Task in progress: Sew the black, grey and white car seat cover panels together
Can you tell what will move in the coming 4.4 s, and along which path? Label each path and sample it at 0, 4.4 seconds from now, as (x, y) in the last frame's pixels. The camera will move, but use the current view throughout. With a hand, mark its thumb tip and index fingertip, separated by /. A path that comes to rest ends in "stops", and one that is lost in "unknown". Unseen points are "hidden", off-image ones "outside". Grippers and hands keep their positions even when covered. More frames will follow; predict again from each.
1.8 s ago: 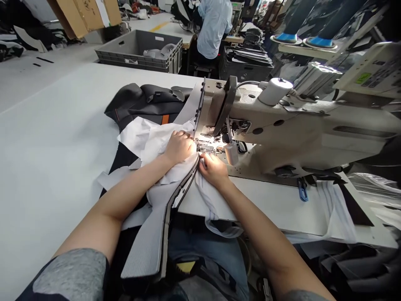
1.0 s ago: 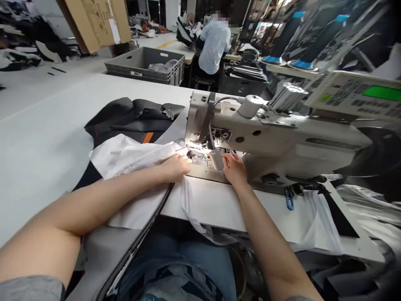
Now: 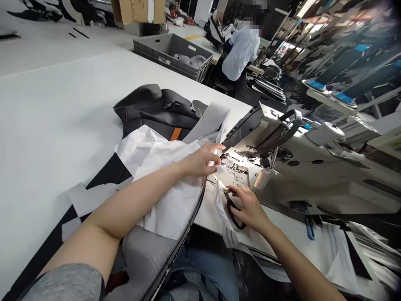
black and white seat cover with orange stripe: (157, 171) (110, 179)
black-handled scissors: (232, 205) (274, 203)
left hand: (221, 168)/(217, 171) (184, 158)/(184, 144)
right hand: (231, 203)/(227, 188) (185, 277)/(164, 276)

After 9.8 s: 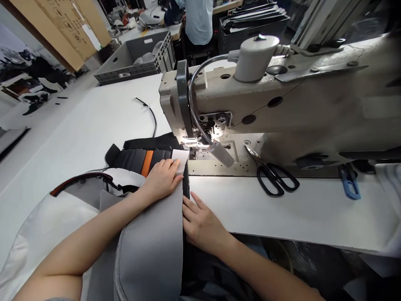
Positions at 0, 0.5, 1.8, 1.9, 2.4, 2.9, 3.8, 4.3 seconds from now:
black and white seat cover with orange stripe: (107, 192) (111, 190) (115, 189) (116, 188) (115, 191) (116, 189) (122, 180) (124, 181)
grey fabric panel with seam: (149, 238) (153, 237) (159, 237) (159, 237) (160, 240) (161, 236) (167, 220) (168, 223)
left hand: (181, 175)/(179, 161) (186, 170)/(186, 160) (191, 167)/(193, 156) (192, 167)/(193, 156) (192, 170)/(193, 159) (192, 165)/(192, 161) (186, 164)/(190, 153) (188, 167)/(191, 159)
right hand: (180, 225)/(176, 220) (185, 223)/(176, 216) (192, 219)/(181, 215) (193, 219)/(181, 214) (193, 221)/(182, 218) (194, 217)/(186, 221) (194, 164)/(192, 165) unknown

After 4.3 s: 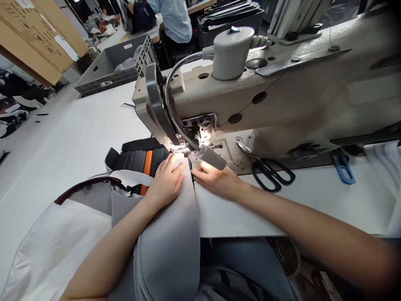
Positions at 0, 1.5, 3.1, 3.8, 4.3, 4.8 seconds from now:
black and white seat cover with orange stripe: (113, 199) (114, 193) hidden hidden (123, 193) (101, 208)
grey fabric panel with seam: (166, 238) (166, 235) hidden hidden (166, 242) (156, 255)
white plastic strip with black edge: hidden hidden hidden hidden (244, 236) (215, 199)

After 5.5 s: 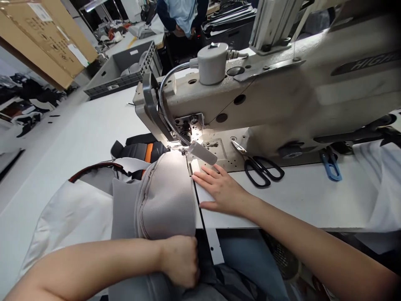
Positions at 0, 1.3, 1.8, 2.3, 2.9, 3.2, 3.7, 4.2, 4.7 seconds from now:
black and white seat cover with orange stripe: (105, 191) (109, 186) (108, 185) (111, 185) (114, 184) (115, 185) (116, 182) (117, 182) (111, 184)
grey fabric panel with seam: (160, 213) (149, 212) (153, 227) (160, 224) (159, 223) (159, 223) (157, 225) (156, 224) (159, 221)
white plastic strip with black edge: (206, 213) (188, 210) (192, 214) (194, 211) (195, 213) (194, 218) (190, 221) (190, 222) (191, 216)
left hand: (191, 274)/(184, 272) (167, 296)/(165, 286) (177, 174)/(180, 160) (180, 166)/(182, 155) (179, 169)/(180, 159) (180, 169)/(181, 160) (178, 169)/(180, 160) stops
right hand: (199, 205)/(192, 179) (183, 205)/(184, 176) (186, 202)/(184, 179) (186, 198)/(184, 177) (188, 202)/(185, 184) (186, 206)/(185, 186) (184, 212)/(185, 188) stops

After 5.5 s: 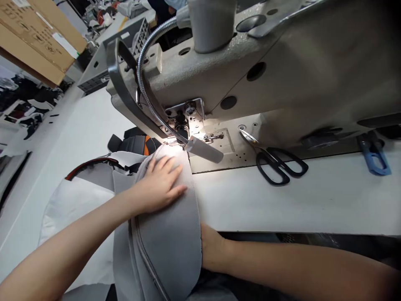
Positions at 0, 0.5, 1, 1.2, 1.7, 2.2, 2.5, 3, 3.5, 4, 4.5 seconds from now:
black and white seat cover with orange stripe: (105, 188) (95, 193) (101, 196) (100, 195) (98, 196) (106, 187) (108, 185) (108, 188) (105, 190) (103, 182) (108, 172)
grey fabric panel with seam: (163, 230) (140, 241) (148, 236) (145, 233) (147, 233) (147, 227) (155, 225) (155, 229) (156, 228) (158, 221) (156, 211)
white plastic strip with black edge: (190, 207) (186, 199) (188, 199) (186, 200) (186, 200) (187, 200) (188, 200) (189, 199) (188, 199) hidden hidden
left hand: (184, 183)/(184, 166) (166, 179)/(174, 165) (179, 180)/(182, 163) (174, 176)/(181, 163) (176, 179)/(184, 166) (184, 180)/(189, 180) (184, 183)/(190, 178) (181, 181)/(187, 163) (181, 177)/(186, 161) (180, 167)/(185, 157) (180, 161)/(184, 154)

